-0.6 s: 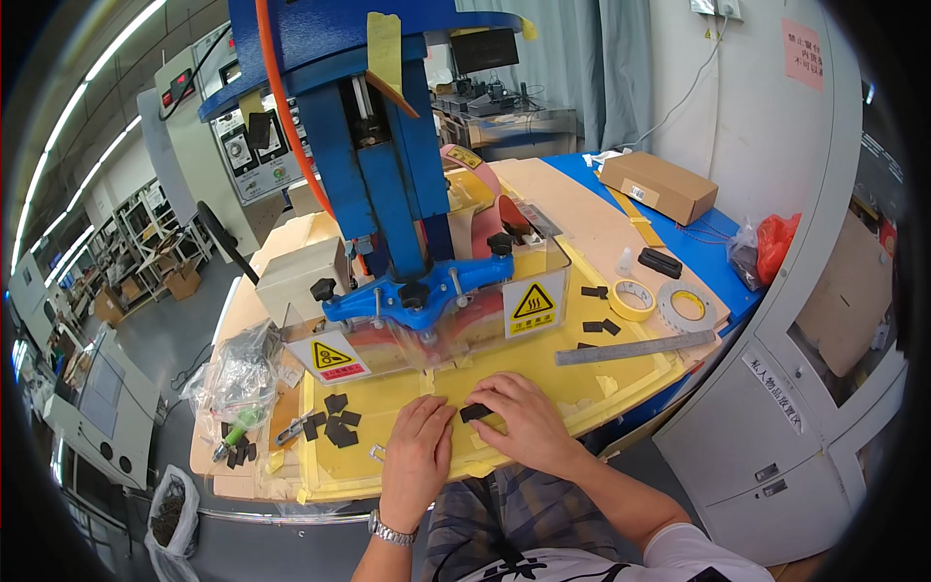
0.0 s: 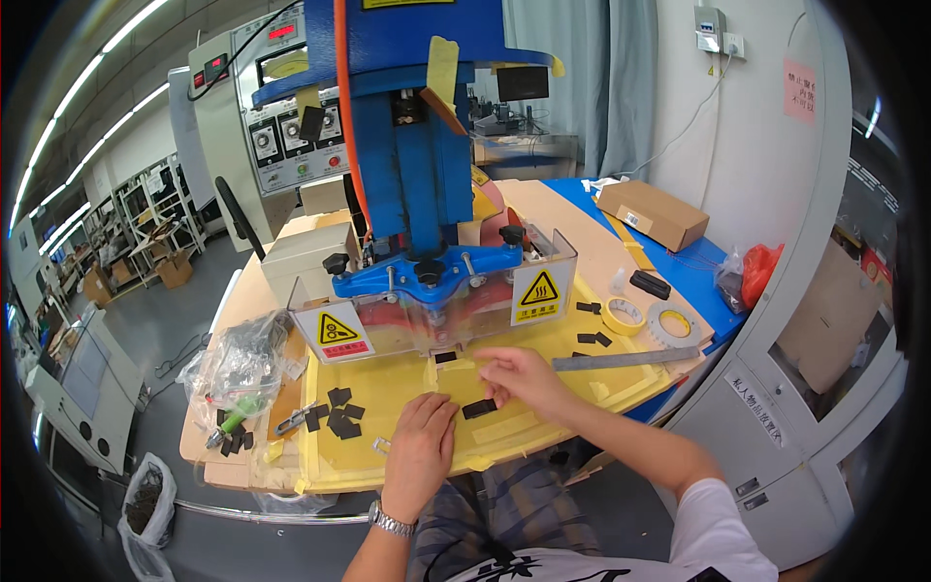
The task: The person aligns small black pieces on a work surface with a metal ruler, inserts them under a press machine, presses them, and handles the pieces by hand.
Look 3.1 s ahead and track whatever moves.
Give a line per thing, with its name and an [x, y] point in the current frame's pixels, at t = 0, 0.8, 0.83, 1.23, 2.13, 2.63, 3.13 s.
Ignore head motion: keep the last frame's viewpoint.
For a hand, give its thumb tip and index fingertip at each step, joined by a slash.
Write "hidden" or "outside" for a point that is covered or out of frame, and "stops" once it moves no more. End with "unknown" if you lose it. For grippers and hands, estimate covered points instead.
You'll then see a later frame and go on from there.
small black rectangular piece: [445, 356] [447, 356] [448, 355] [447, 354] [445, 409] [451, 450] [463, 450]
left hand: [452, 425]/[455, 408] [459, 423]/[460, 407] [460, 423]/[460, 408] [461, 422]/[460, 409] [443, 420]/[444, 414] [437, 441]/[441, 450] [444, 443]/[453, 452]
right hand: [480, 373]/[472, 364] [461, 350]/[468, 355] [462, 349]/[469, 355] [455, 348]/[464, 355] [462, 413]/[464, 411] [463, 460]/[459, 453] [475, 464]/[455, 427]

